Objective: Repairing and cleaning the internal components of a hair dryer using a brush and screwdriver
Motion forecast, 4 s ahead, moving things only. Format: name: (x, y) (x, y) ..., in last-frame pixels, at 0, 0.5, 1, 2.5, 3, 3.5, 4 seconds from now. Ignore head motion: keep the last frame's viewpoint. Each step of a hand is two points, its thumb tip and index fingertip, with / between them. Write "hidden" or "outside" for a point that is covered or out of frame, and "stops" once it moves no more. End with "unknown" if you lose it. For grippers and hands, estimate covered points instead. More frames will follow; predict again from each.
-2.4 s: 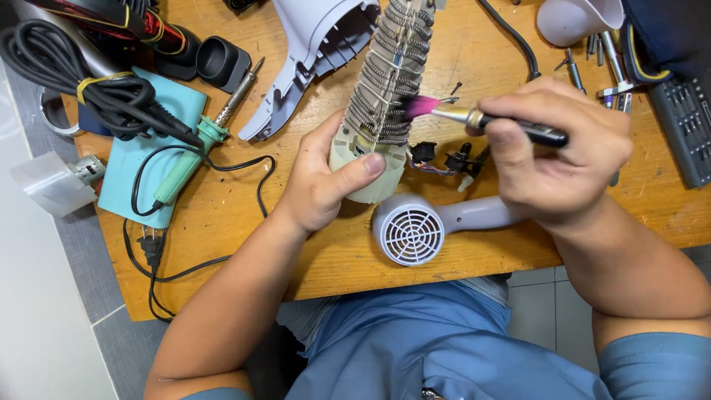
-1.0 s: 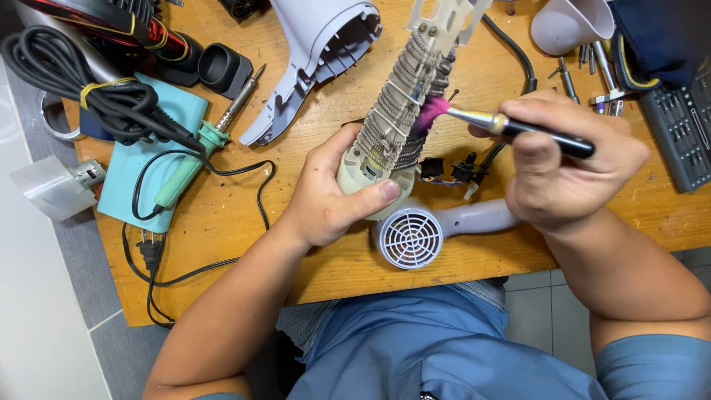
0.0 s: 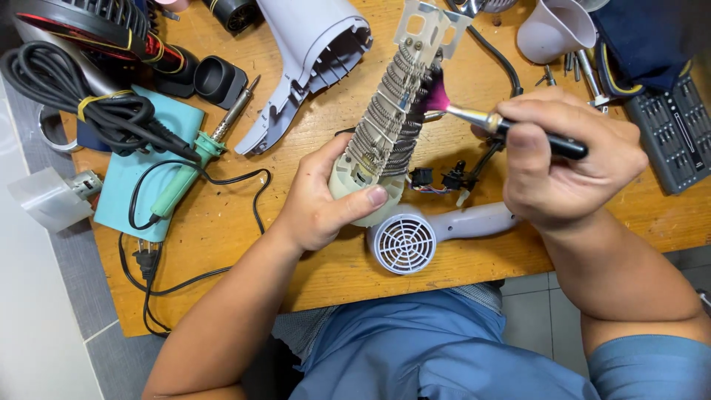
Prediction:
hair dryer heating coil and fan assembly with wiring: (392, 122) (402, 128) (399, 125) (396, 127) (395, 121) (386, 121) (374, 116)
pink-bristled brush with black handle: (497, 124) (553, 104) (556, 93) (549, 96) (544, 83) (427, 196) (443, 185)
left hand: (383, 196)/(383, 154) (388, 200)/(387, 153) (388, 193)/(385, 150) (377, 192)/(382, 157) (379, 188)/(381, 155) (354, 167)/(379, 133) (340, 151)/(371, 136)
right hand: (531, 127)/(512, 106) (583, 122)/(563, 86) (560, 114)/(562, 77) (561, 135)/(560, 83) (537, 134)/(550, 84) (443, 224)/(436, 189) (452, 209)/(442, 176)

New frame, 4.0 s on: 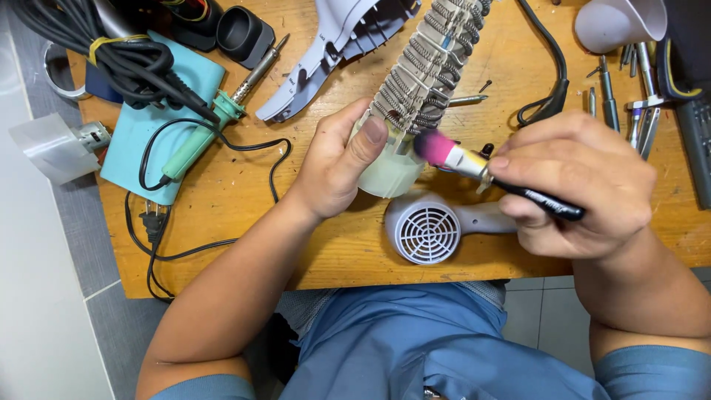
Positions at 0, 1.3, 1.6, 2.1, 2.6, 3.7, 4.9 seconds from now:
hair dryer heating coil and fan assembly with wiring: (420, 89) (459, 157) (437, 137) (427, 203) (419, 202) (417, 199) (420, 196)
pink-bristled brush with black handle: (491, 173) hidden (516, 194) (536, 165) (543, 164) (537, 200) (504, 159)
left hand: (380, 124)/(410, 112) (435, 218)/(406, 99) (427, 208)/(403, 92) (426, 178)/(422, 130) (434, 173)/(424, 135) (430, 160)/(414, 111) (437, 165)/(418, 111)
right hand: (500, 201)/(490, 163) (514, 197)/(527, 195) (544, 193)/(529, 181) (585, 159)/(547, 147) (569, 175)/(543, 151) (555, 207)/(530, 179) (557, 160)/(522, 139)

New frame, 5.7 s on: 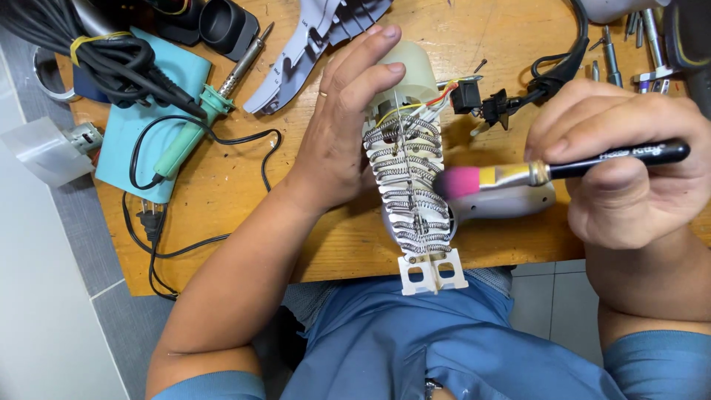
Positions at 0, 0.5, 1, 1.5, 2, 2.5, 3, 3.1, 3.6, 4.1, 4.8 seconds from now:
hair dryer heating coil and fan assembly with wiring: (409, 167) (407, 164) (401, 151) (406, 138) (423, 137) (436, 136) (424, 126) (425, 126) (419, 121) (414, 123) (417, 130)
pink-bristled brush with black handle: (550, 171) (539, 215) (544, 225) (610, 262) (554, 260) (649, 245) (483, 183) (486, 194) (466, 182) (450, 154) (460, 139)
left hand: (419, 132)/(397, 73) (414, 123)/(395, 70) (412, 120)/(384, 57) (394, 107)/(368, 46) (363, 132)/(379, 58) (355, 133)/(389, 62) (359, 133)/(396, 65) (365, 135)/(399, 67) (369, 139)/(407, 69) (368, 139)/(405, 69) (394, 134)/(409, 78)
right hand: (589, 167)/(543, 157) (582, 213)/(532, 200) (620, 246)/(559, 213) (660, 303)/(602, 245) (557, 314)/(567, 261) (669, 290)/(648, 226) (490, 213)/(491, 174) (483, 205)/(484, 178) (457, 203)/(458, 165) (443, 172)/(446, 137) (433, 162)/(446, 141)

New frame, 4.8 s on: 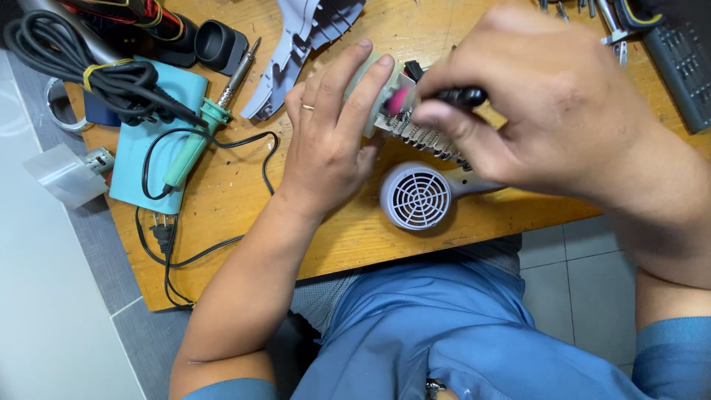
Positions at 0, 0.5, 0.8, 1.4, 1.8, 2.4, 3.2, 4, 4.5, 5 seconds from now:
hair dryer heating coil and fan assembly with wiring: (400, 111) (378, 43) (406, 44) (396, 37) (386, 38) (377, 41) (375, 40) (346, 15) (332, 24) (347, 44)
pink-bristled brush with black handle: (433, 100) (616, 183) (399, 138) (393, 113) (389, 124) (372, 134) (414, 113) (434, 88) (459, 129) (463, 139)
left hand: (380, 119)/(385, 63) (380, 108)/(321, 41) (395, 115)/(342, 42) (382, 109)/(325, 39) (381, 107)/(320, 40) (392, 109)/(316, 47) (387, 104)/(330, 50) (316, 49)/(355, 28) (323, 66)/(371, 56) (322, 82)/(408, 76)
right hand: (412, 124)/(422, 105) (628, 196)/(600, 164) (403, 179)/(401, 144) (393, 137)/(389, 115) (399, 145)/(394, 123) (380, 154)/(372, 136) (418, 140)/(413, 110) (445, 112)/(443, 82) (468, 154)/(463, 120) (468, 169)/(465, 132)

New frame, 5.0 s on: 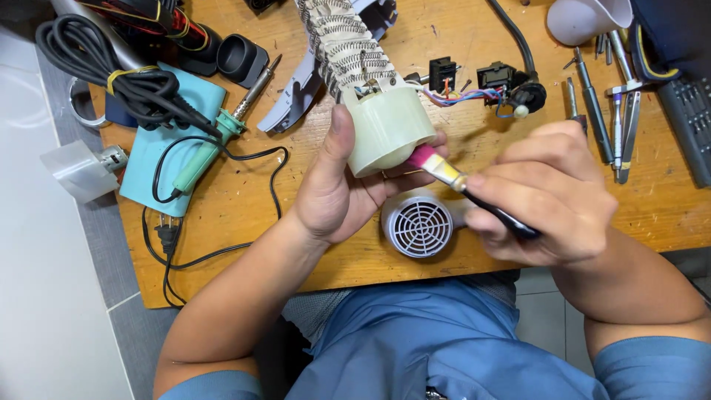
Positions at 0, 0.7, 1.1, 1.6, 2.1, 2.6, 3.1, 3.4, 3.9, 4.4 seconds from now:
hair dryer heating coil and fan assembly with wiring: (363, 80) (343, 94) (357, 104) (373, 108) (373, 107) (369, 113) (357, 113) (348, 120) (348, 114) (348, 106)
pink-bristled brush with black handle: (467, 187) (463, 222) (494, 210) (511, 243) (514, 241) (526, 239) (525, 230) (521, 210) (487, 178) (479, 173)
left hand: (336, 116)/(420, 113) (332, 128)/(425, 120) (315, 129)/(424, 125) (334, 158)/(424, 130) (338, 159)/(427, 134) (318, 153)/(428, 140) (351, 177)/(435, 139) (372, 199)/(438, 145) (378, 184)/(428, 142) (375, 163)/(425, 138)
right hand: (469, 217)/(470, 180) (479, 250)/(472, 213) (504, 243)/(509, 213) (528, 285)/(532, 248) (535, 283)/(535, 245) (546, 279)/(546, 242) (544, 278)/(556, 232) (517, 240)/(539, 202) (484, 204)/(496, 169) (474, 198)/(483, 165)

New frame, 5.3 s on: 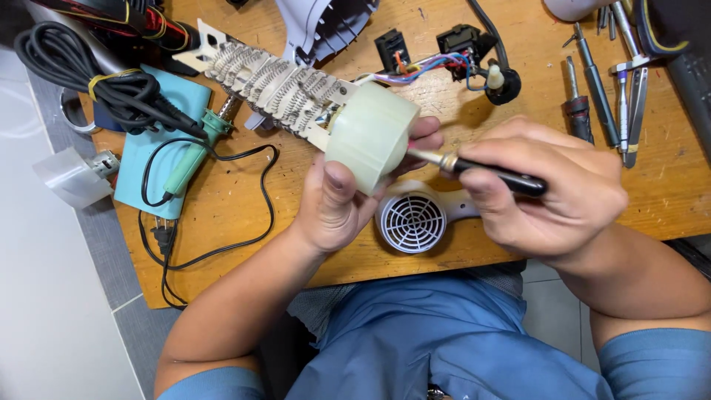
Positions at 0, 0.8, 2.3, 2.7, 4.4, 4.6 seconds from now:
hair dryer heating coil and fan assembly with wiring: (313, 106) (299, 110) (281, 63) (279, 66) (288, 101) (287, 88)
pink-bristled brush with black handle: (461, 167) (482, 171) (524, 133) stops
black screwdriver with brownish collar: (577, 111) (577, 111) (575, 113) (577, 128) (552, 146) (552, 146)
slim gray precision screwdriver: (597, 89) (597, 89) (597, 89) (597, 89) outside (641, 11)
left hand: (339, 177)/(412, 118) (346, 185)/(388, 99) (261, 141)/(334, 69) (263, 145)/(339, 79) (270, 176)/(342, 105) (273, 182)/(343, 116)
right hand: (467, 172)/(467, 144) (494, 196)/(495, 150) (559, 130)/(591, 100) (572, 144)/(590, 106) (647, 22)/(635, 28) (602, 58)/(591, 62)

